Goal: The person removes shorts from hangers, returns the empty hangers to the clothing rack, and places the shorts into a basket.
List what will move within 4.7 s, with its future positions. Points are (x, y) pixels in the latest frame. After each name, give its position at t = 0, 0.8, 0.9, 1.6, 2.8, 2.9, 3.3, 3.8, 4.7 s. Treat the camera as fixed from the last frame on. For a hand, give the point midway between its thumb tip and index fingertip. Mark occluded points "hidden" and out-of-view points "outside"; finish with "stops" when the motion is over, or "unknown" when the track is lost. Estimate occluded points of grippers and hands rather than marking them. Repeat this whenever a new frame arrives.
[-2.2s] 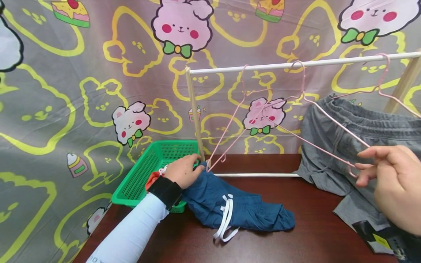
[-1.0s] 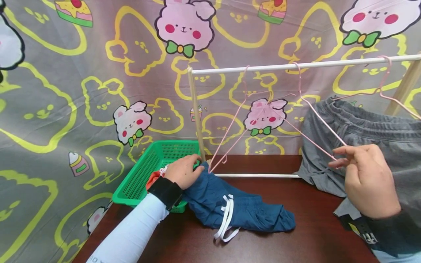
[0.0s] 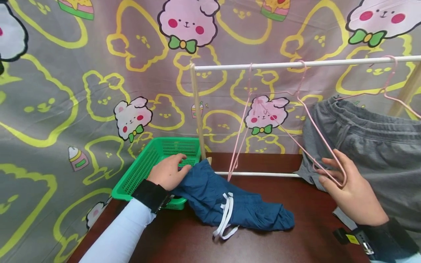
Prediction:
blue shorts: (229, 205) (229, 205) (229, 205) (229, 205) (229, 205) (229, 205) (207, 196) (206, 195) (200, 208)
left hand: (189, 163) (154, 172) (153, 173) (149, 173) stops
right hand: (328, 162) (320, 165) (320, 165) (316, 173) (234, 201) (228, 202) (216, 206) (212, 206) (212, 193)

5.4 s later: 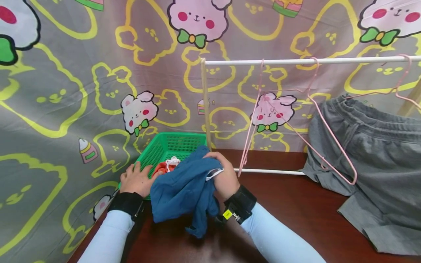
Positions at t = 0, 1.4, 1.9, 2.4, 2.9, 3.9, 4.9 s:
blue shorts: (187, 188) (176, 149) (174, 155) stops
right hand: (206, 158) (189, 127) (187, 149) (193, 154) (209, 161) (250, 175) (278, 181)

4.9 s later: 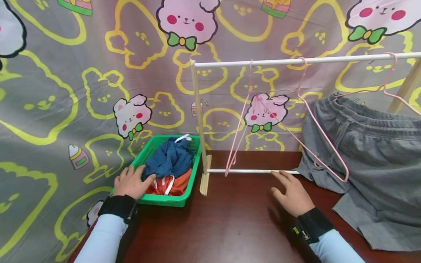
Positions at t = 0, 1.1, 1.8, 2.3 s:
left hand: (149, 171) (191, 108) (201, 99) (201, 101)
right hand: (272, 181) (276, 180) (280, 181) (285, 181)

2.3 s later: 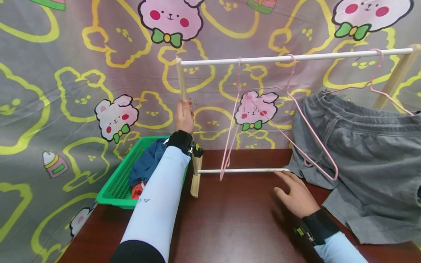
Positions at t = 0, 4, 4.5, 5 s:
gray shorts: (362, 155) (362, 155) (349, 165) (338, 174)
pink hanger: (370, 98) hidden hidden (310, 132)

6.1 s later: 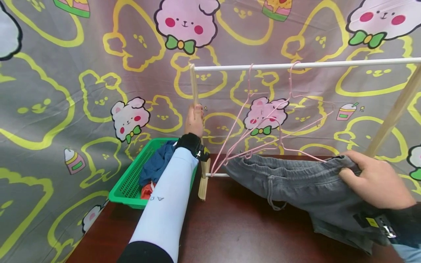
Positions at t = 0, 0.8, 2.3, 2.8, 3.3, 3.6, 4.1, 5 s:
gray shorts: (309, 188) (295, 190) (294, 191) (293, 191) (294, 192) (295, 192) (293, 191) (287, 198)
pink hanger: (282, 154) (270, 157) (273, 157) (273, 157) (273, 159) (276, 159) (280, 158) (276, 159)
left hand: (200, 106) (200, 106) (216, 152) (234, 167) (236, 160) (236, 159) (230, 161) (233, 165)
right hand: (343, 165) (325, 167) (328, 168) (329, 170) (329, 171) (332, 171) (335, 171) (325, 173)

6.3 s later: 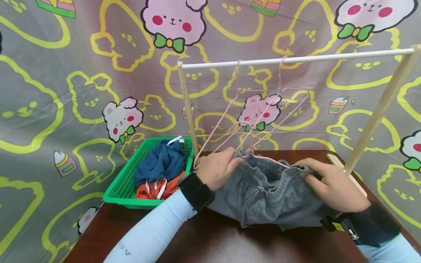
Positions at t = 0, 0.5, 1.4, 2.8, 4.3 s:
gray shorts: (268, 194) (266, 193) (270, 192) (266, 196) (259, 202)
pink hanger: (254, 157) (252, 156) (248, 151) (251, 152) (254, 164)
left hand: (237, 161) (235, 160) (226, 154) (223, 152) (229, 159)
right hand: (297, 171) (293, 170) (322, 175) (309, 187) (307, 172)

